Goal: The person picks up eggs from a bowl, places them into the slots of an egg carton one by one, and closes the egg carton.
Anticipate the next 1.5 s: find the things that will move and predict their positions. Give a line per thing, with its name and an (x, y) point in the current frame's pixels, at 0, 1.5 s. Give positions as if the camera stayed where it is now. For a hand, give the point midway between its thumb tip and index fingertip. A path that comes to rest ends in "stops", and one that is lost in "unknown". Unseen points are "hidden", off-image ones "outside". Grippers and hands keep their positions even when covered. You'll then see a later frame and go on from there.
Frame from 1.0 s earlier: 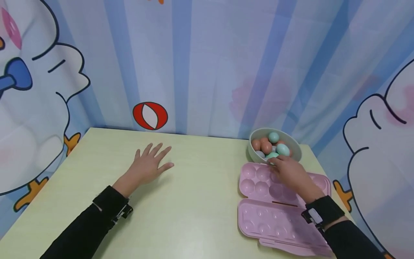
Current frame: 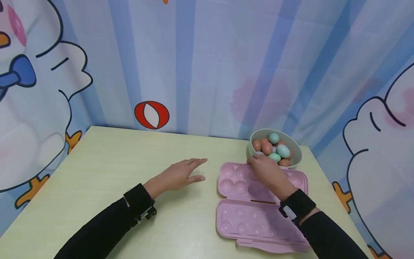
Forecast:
pink egg carton: (263, 204) (222, 193)
left hand: (205, 166) (189, 158)

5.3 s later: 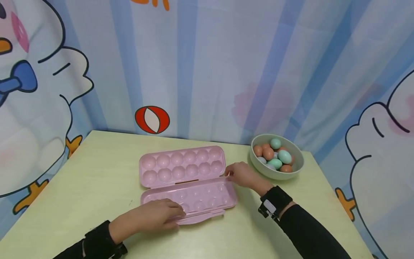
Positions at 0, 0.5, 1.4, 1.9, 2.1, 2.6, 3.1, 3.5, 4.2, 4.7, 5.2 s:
pink egg carton: (186, 183) (180, 187) (178, 181) (178, 180) (179, 179) (184, 176) stops
pale green bowl of eggs: (277, 157) (277, 157) (277, 157) (277, 157) (277, 157) (277, 157) (277, 157) (277, 157) (276, 155) (272, 161) (266, 167)
left hand: (183, 213) (166, 213) (146, 182) (145, 161) (146, 155) (157, 144) (164, 142) stops
right hand: (225, 172) (211, 150) (217, 167) (216, 178) (216, 180) (215, 184) (215, 181) (246, 158) (257, 163) (253, 166) (249, 175)

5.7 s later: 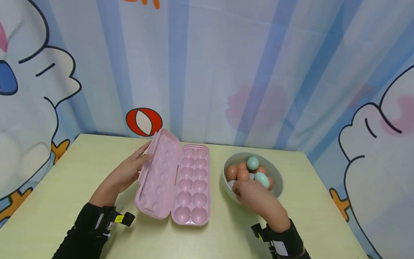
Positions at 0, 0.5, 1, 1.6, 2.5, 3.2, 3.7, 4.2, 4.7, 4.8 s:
pink egg carton: (174, 180) (175, 179) (176, 179) (176, 185) (178, 186) stops
mint green egg: (253, 163) (253, 163) (253, 163) (251, 165) (249, 161) (218, 147) (203, 143) (192, 148) (190, 155) (189, 155)
left hand: (156, 145) (156, 145) (159, 148) (158, 150) (160, 150) stops
right hand: (236, 188) (236, 171) (251, 155) (248, 161) (242, 155) (216, 143) (202, 139) (192, 146) (193, 155) (193, 155)

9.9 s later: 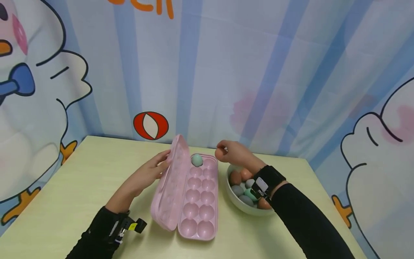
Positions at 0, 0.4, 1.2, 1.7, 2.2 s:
brown egg: (220, 153) (214, 150) (211, 162) (211, 163) (206, 165)
right hand: (216, 150) (212, 146) (212, 158) (211, 163) (208, 159)

